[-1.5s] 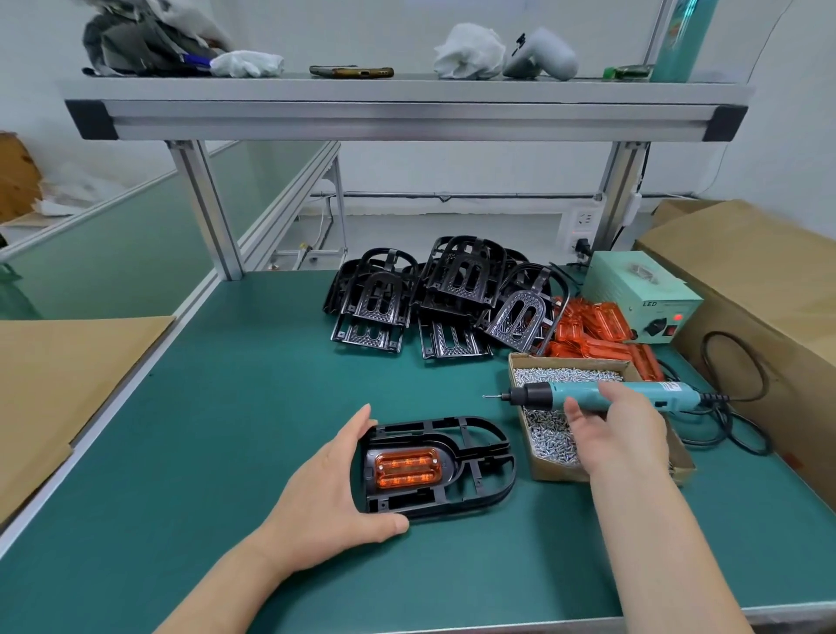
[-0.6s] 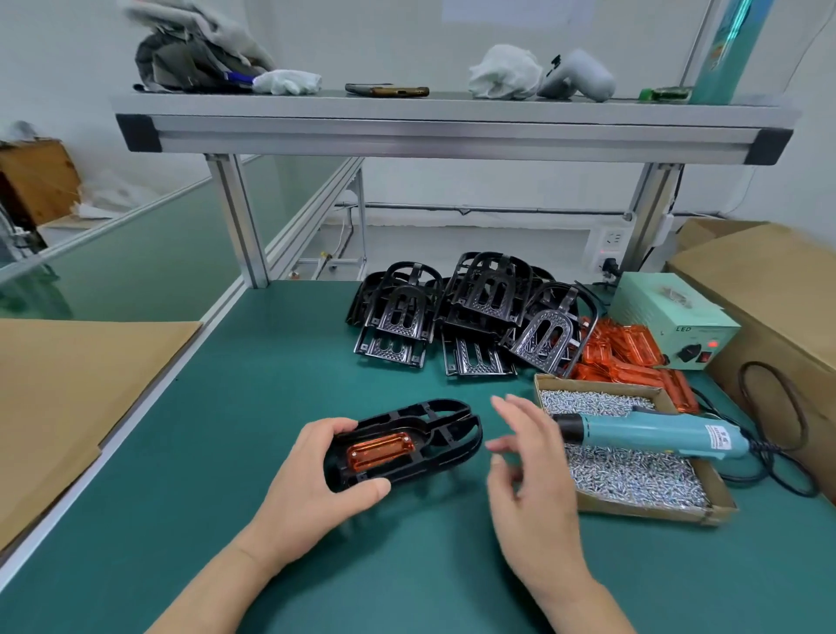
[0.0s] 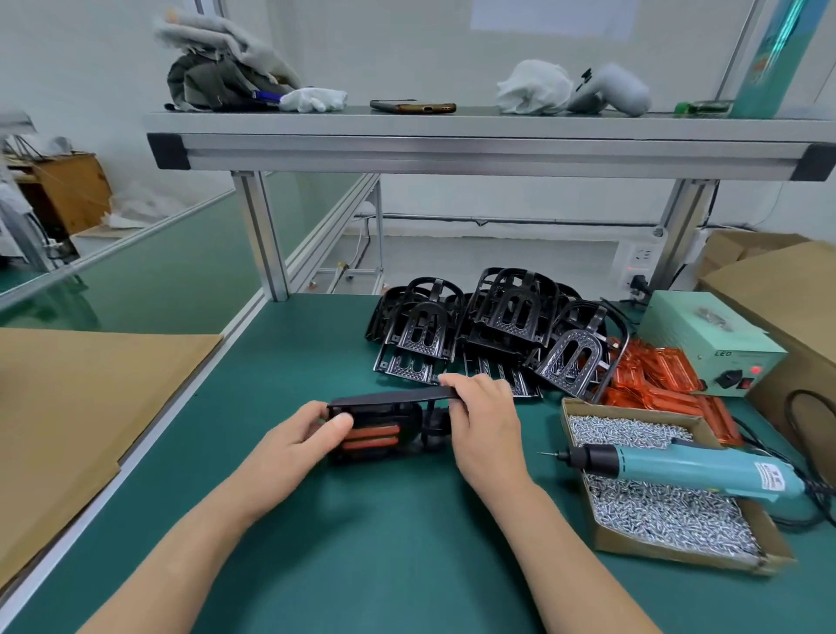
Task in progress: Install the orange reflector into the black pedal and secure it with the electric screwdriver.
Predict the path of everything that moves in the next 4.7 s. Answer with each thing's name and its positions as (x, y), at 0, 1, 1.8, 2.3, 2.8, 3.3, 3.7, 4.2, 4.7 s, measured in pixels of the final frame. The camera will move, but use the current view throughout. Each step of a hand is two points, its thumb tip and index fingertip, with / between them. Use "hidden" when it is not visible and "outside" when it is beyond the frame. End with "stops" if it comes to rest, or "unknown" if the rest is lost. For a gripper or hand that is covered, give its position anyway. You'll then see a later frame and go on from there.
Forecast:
black pedal with orange reflector: (395, 421) (295, 338) (291, 314) (293, 310) (286, 312) stops
black pedal frame: (426, 318) (426, 318) (426, 318) (426, 318) (426, 318) (426, 318) (426, 318) (415, 321) (418, 389)
left hand: (350, 421)/(349, 427) (258, 349)/(256, 355) (265, 328)/(261, 325) (249, 329)/(254, 325) (250, 328)/(256, 330) (341, 317)/(340, 323) (393, 335)/(386, 337) (371, 346)/(374, 347) (360, 389)/(357, 392)
right hand: (460, 400)/(442, 379) (423, 409)/(409, 402) (418, 416)/(405, 403) (416, 420)/(402, 407) (414, 427)/(398, 413) (418, 419)/(404, 405) (423, 417)/(411, 402) (431, 419)/(421, 404) (458, 395)/(485, 369)

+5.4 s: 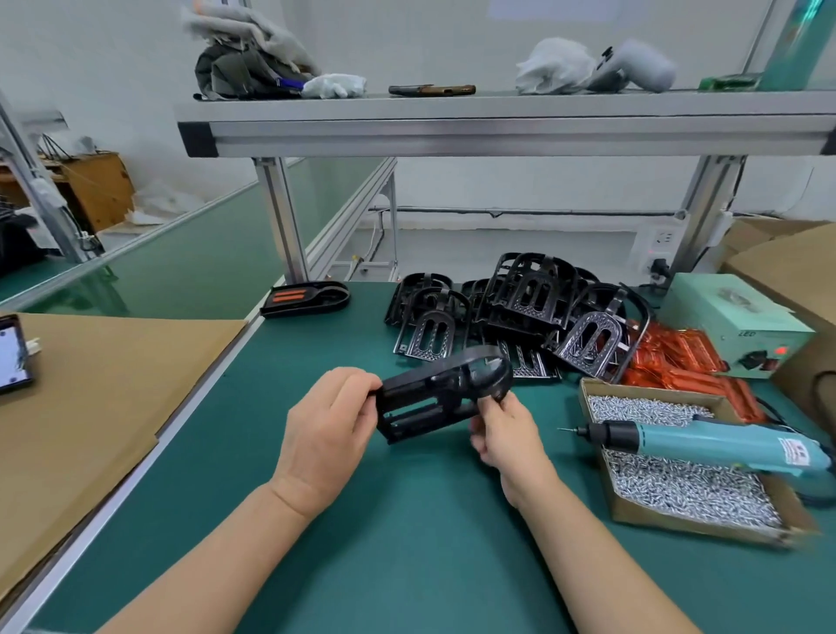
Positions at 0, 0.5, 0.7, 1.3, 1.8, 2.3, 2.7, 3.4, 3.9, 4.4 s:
black pedal frame: (441, 392) (451, 432) (440, 446) (449, 480) (461, 484) (459, 484) (460, 483) (462, 487) stops
orange reflector: hidden hidden hidden hidden hidden hidden hidden hidden (488, 417) (472, 412)
left hand: (358, 392)/(369, 384) (366, 452)/(389, 435) (390, 475)/(397, 458) (430, 546)/(411, 403) (435, 534)/(427, 410) (433, 507)/(420, 405) (436, 533)/(427, 408) (439, 537)/(420, 408) (440, 545)/(417, 408) (441, 545)/(420, 406)
right hand: (481, 395)/(475, 406) (519, 407)/(493, 406) (490, 428)/(477, 402) (500, 458)/(497, 418) (579, 377)/(577, 349) (654, 383)/(674, 355) (652, 382)/(681, 367) (673, 334)/(675, 333) (507, 429)/(484, 373) (493, 399)/(468, 360)

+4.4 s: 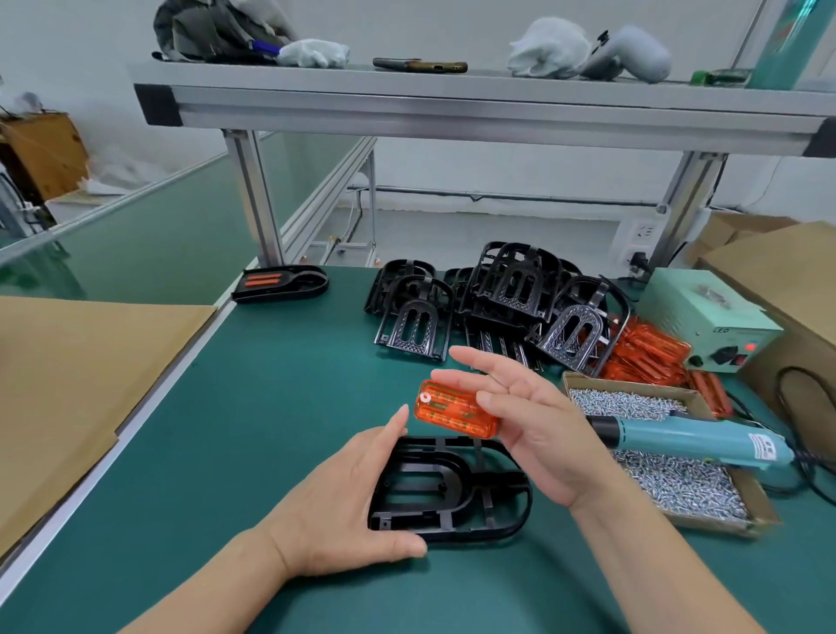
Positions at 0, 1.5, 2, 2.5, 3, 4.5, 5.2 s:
orange reflector: (457, 409) (408, 451) (412, 463) (417, 476) (416, 482) (410, 479) (416, 483)
left hand: (425, 544)/(404, 403) (380, 465)/(375, 436) (392, 474)/(384, 448) (397, 482)/(394, 464) (385, 486)/(386, 478) (393, 496)/(395, 442) (393, 494)/(399, 462)
right hand: (479, 397)/(454, 357) (456, 430)/(425, 379) (433, 474)/(424, 441) (422, 487)/(414, 456) (407, 493)/(404, 463) (390, 491)/(404, 475) (416, 504)/(419, 456)

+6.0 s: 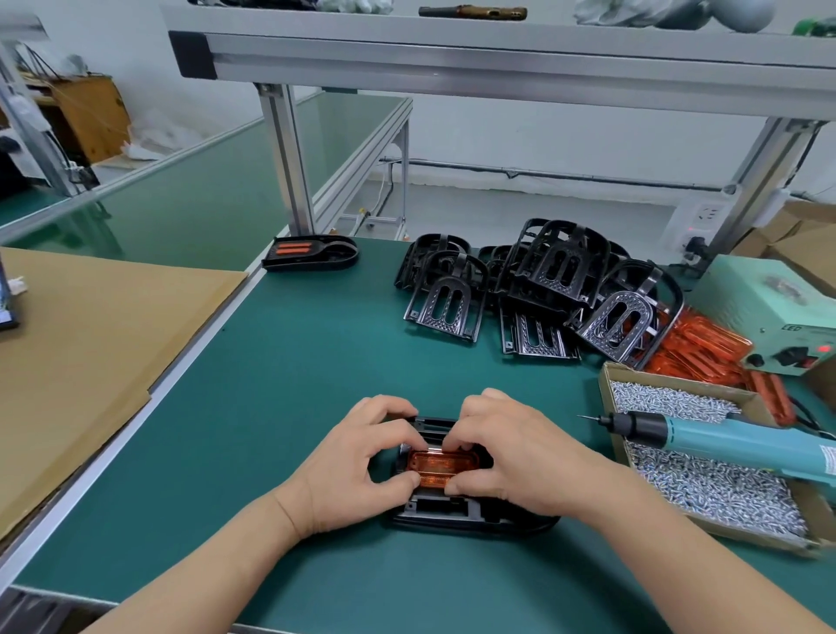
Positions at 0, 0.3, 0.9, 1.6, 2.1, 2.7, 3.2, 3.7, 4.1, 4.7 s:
orange reflector: (441, 468) (440, 470) (445, 470) (460, 473) stops
teal electric screwdriver: (731, 443) (731, 443) (731, 443) (731, 443) (731, 443) (731, 443) (731, 443) (731, 443) (742, 427) (664, 347)
small silver screw: hidden hidden hidden hidden hidden hidden hidden hidden (464, 418) (479, 427)
left hand: (413, 474)/(425, 453) (414, 470)/(424, 456) (422, 473)/(438, 441) (465, 499)/(479, 461) (458, 463)/(469, 440) (509, 428)/(523, 406) (478, 403)/(486, 400) (461, 419)/(454, 414) (457, 424)/(468, 410) (465, 427)/(478, 435)
right hand: (436, 484)/(439, 448) (455, 467)/(463, 468) (664, 419)/(662, 430) (692, 475)/(698, 489) (692, 472)/(694, 486) (546, 420)/(543, 420) (531, 430)/(517, 408) (762, 445)/(732, 453) (759, 397)/(742, 396) (645, 297)/(643, 307)

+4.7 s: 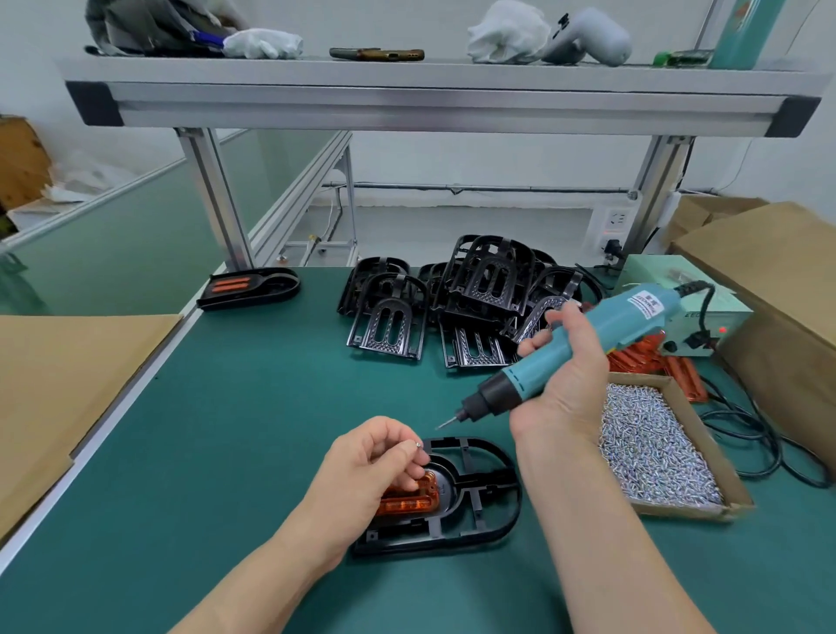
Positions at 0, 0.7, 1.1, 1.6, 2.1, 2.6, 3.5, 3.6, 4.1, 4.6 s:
teal electric screwdriver: (575, 348) (550, 347) (549, 349) (544, 349) (532, 351) (516, 355) (515, 365) (521, 365) (599, 354) (608, 384)
left hand: (408, 446)/(420, 453) (402, 444)/(415, 453) (408, 449)/(404, 455) (409, 456)/(410, 462) (418, 513)/(422, 465) stops
right hand: (554, 303)/(555, 312) (515, 311)/(530, 328) (516, 312)/(530, 325) (511, 316)/(520, 329) (478, 331)/(489, 345) (464, 341)/(473, 353) (460, 350)/(468, 374) (471, 344)/(479, 359) (617, 323)/(599, 334) (605, 364)/(605, 368)

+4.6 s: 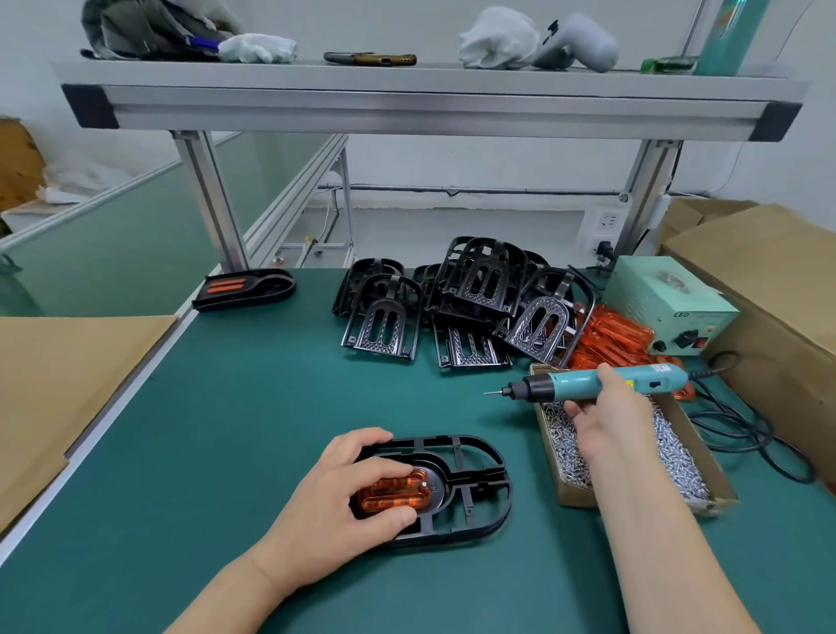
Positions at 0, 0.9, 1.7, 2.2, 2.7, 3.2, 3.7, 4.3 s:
left hand: (411, 513)/(415, 469) (410, 513)/(416, 468) (408, 502)/(414, 456) (370, 456)/(379, 439) (358, 459)/(371, 442) (350, 453)/(352, 452) stops
right hand: (594, 363)/(595, 367) (562, 449)/(565, 441) (587, 406)/(590, 422) (413, 433)/(418, 417) (373, 439)/(381, 427) (395, 436)/(392, 410) (601, 393)/(602, 391) (593, 355)/(597, 364)

